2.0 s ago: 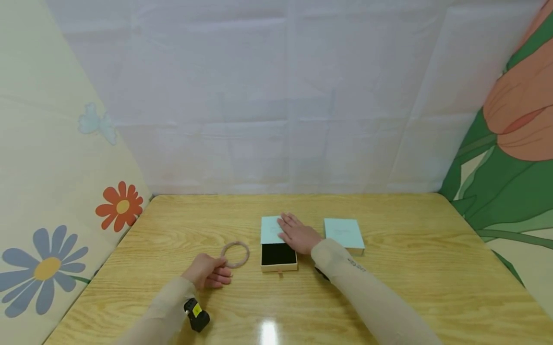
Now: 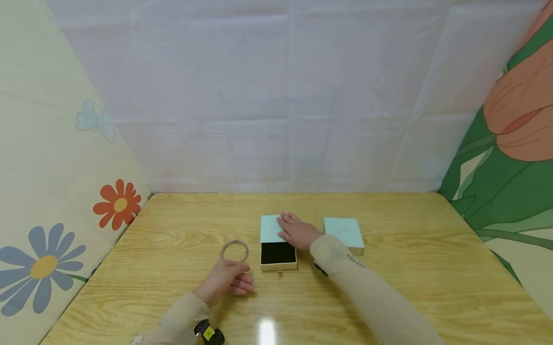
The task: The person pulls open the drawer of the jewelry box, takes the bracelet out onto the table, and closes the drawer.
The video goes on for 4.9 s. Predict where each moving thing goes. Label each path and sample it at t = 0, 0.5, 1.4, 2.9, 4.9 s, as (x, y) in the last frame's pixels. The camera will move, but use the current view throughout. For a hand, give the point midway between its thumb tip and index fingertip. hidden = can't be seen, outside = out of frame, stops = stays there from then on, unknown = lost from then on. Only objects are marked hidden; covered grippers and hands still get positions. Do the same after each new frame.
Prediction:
left hand: (252, 273) (263, 273) (276, 275) (288, 272) (286, 265)

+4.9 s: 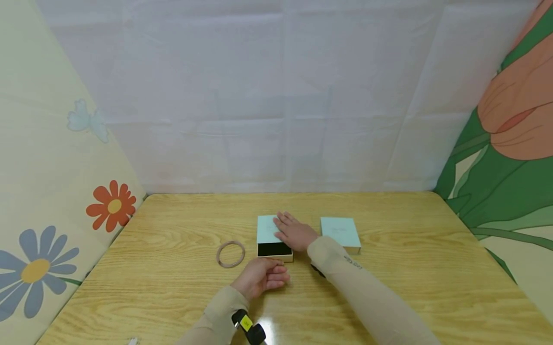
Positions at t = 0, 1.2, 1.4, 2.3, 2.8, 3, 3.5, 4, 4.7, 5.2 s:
left hand: (283, 265) (282, 263) (282, 261) (281, 258) (281, 255) (281, 255) (281, 252) (282, 250) (282, 249) (295, 243)

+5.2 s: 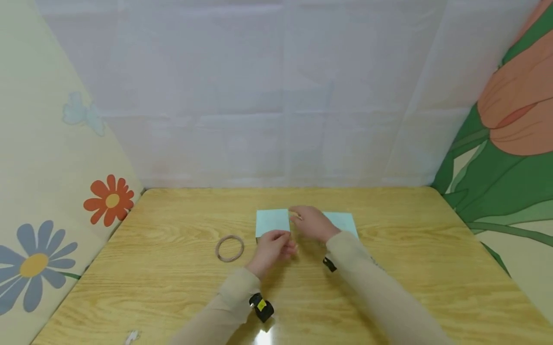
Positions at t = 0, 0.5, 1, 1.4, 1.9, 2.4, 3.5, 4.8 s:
black-lined jewelry box drawer: (348, 247) (348, 247) (348, 247) (348, 247) (348, 247) (341, 246) (341, 243) (338, 241)
left hand: (294, 238) (314, 232) (327, 229) (334, 230) (338, 229) (338, 224) (343, 225) (343, 225)
right hand: (291, 214) (320, 211) (336, 217) (343, 227) (347, 243) (345, 253) (341, 252) (340, 259)

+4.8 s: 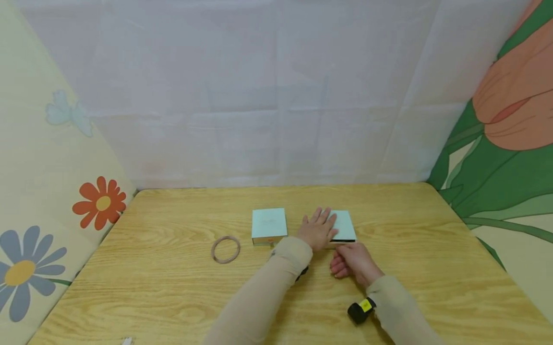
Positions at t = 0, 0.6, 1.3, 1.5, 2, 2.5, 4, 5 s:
right hand: (338, 258) (338, 259) (338, 259) (338, 259) (338, 260) (339, 262) (341, 267) (341, 269)

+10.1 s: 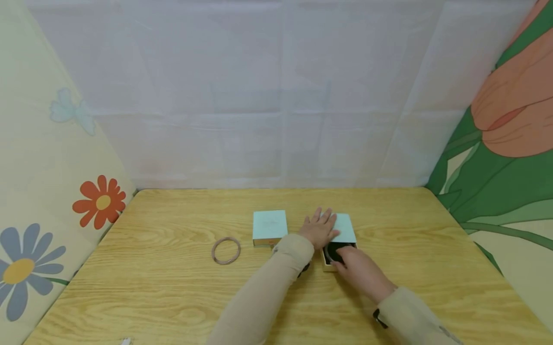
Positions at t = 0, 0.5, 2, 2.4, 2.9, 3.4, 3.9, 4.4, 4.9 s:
pale mauve bangle bracelet: (339, 253) (339, 254) (341, 252) (342, 252) (346, 254) (352, 253) (357, 249) (362, 248) (366, 246)
right hand: (338, 264) (336, 269) (346, 265) (344, 265) (351, 257) (362, 248) (369, 243) (374, 242) (380, 240)

